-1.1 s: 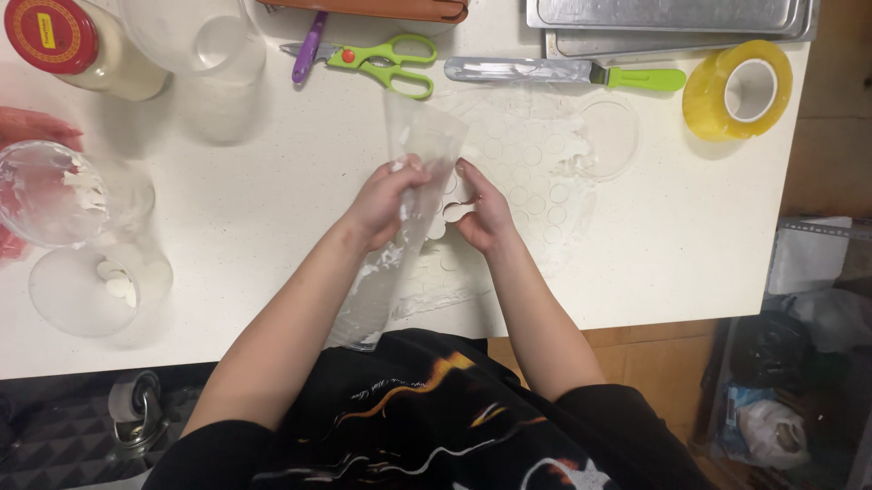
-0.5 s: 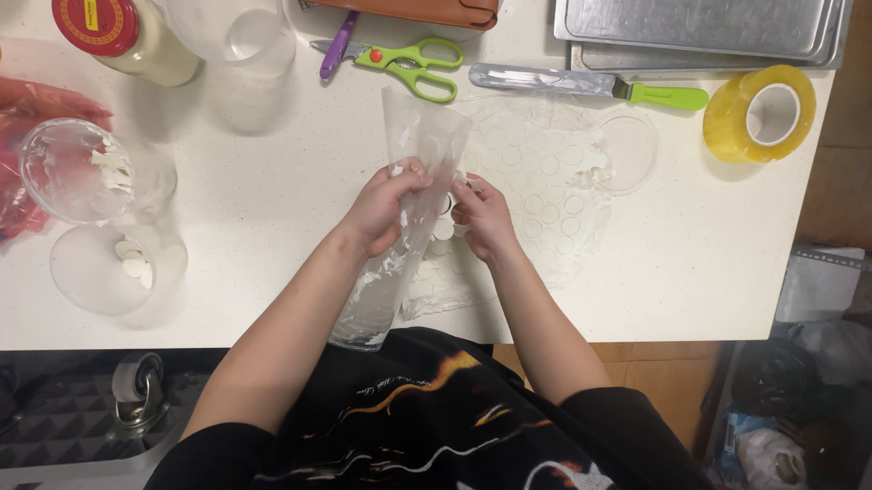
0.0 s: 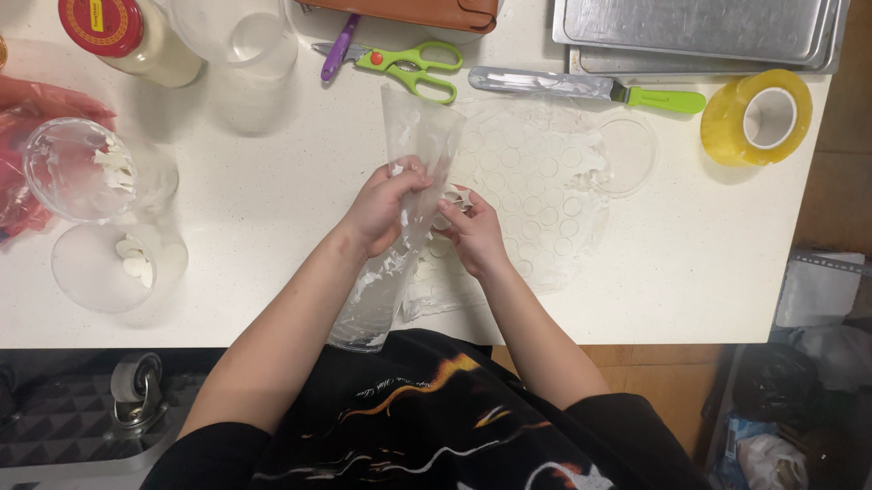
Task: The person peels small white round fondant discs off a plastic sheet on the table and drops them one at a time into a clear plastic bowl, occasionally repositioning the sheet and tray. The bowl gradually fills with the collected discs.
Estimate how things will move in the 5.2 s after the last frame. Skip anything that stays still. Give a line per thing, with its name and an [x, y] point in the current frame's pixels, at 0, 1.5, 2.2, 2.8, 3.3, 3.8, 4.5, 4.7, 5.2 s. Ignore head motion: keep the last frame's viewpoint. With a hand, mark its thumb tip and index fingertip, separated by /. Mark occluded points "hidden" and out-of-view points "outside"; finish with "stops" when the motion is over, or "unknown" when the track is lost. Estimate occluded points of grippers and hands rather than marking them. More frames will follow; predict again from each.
bunch of white fondant discs: [452, 210] [388, 238] [211, 251] [150, 175] [145, 183] [147, 187] [153, 199] [153, 205] [159, 202]
single white fondant disc: hidden hidden hidden [155, 139] [146, 147] [138, 145] [113, 130] [124, 137] [119, 140]
left hand: [425, 177]/[416, 184] [361, 227]/[367, 202] [208, 229]/[214, 215] [139, 141]/[154, 125] [138, 159]/[138, 139] [128, 155]/[128, 135] [102, 141]/[98, 120] [115, 150]/[110, 127] [109, 156]/[106, 132]
right hand: [443, 202]/[445, 185] [407, 203]/[386, 202] [225, 213]/[216, 205] [150, 130]/[144, 138] [147, 141]/[146, 141] [154, 140]/[151, 148] [153, 163]/[159, 162] [160, 167]/[160, 177] [162, 170]/[158, 170]

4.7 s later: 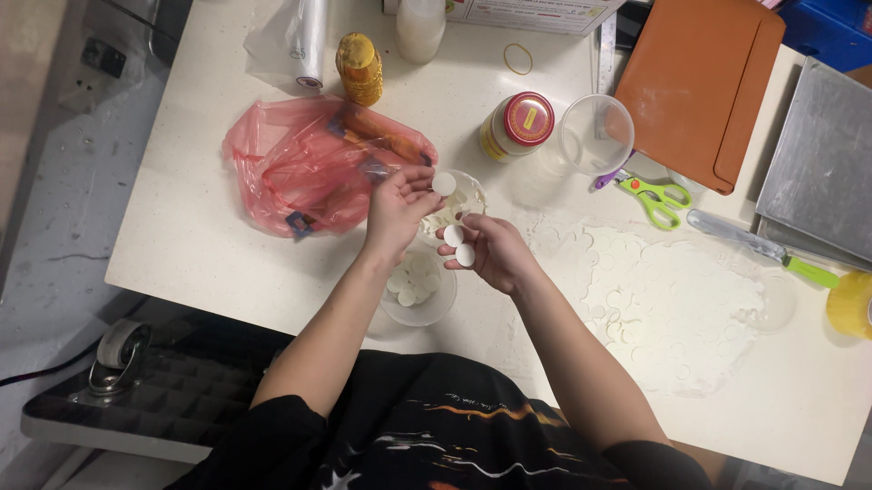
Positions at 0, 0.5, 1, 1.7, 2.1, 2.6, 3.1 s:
bunch of white fondant discs: [459, 245] [461, 243] [427, 285] [421, 291] stops
single white fondant disc: [444, 184] [442, 186] [415, 225] [436, 253] hidden hidden hidden
left hand: [437, 193]/[433, 173] [433, 196]/[431, 175] [404, 232]/[401, 209] [424, 257]/[426, 231] [415, 231]/[416, 205] [451, 203]/[462, 195] [416, 226]/[417, 226]
right hand: [470, 216]/[450, 220] [467, 218]/[445, 212] [435, 274]/[419, 262] [458, 259]/[454, 255] [475, 258]/[472, 253] [497, 278]/[492, 271] [491, 307]/[485, 301]

